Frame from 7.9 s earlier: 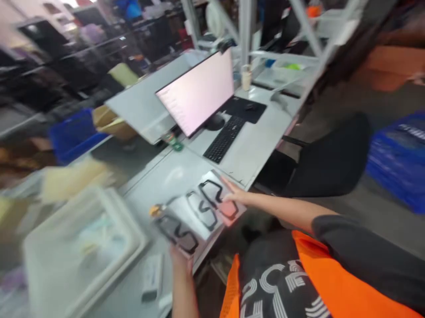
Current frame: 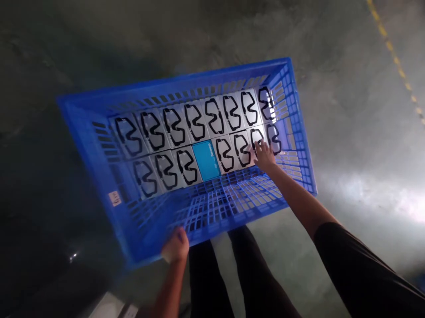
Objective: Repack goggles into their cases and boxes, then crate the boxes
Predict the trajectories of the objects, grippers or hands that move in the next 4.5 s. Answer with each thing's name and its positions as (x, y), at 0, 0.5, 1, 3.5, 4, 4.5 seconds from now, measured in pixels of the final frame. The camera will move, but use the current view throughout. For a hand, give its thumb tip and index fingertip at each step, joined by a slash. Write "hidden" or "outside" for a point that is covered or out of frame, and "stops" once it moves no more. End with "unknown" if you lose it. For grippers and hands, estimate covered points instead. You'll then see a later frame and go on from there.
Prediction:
left hand: (180, 227)/(180, 229) (186, 228)/(186, 230) (190, 226)/(189, 227) unknown
right hand: (254, 161)/(253, 143) (206, 179)/(200, 166) (175, 197)/(159, 191) unknown

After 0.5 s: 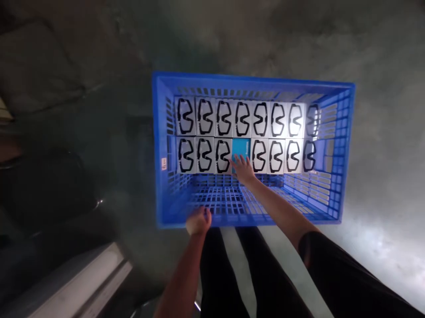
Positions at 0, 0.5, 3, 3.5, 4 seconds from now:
right hand: (234, 173)/(232, 159) (203, 180)/(192, 170) unknown

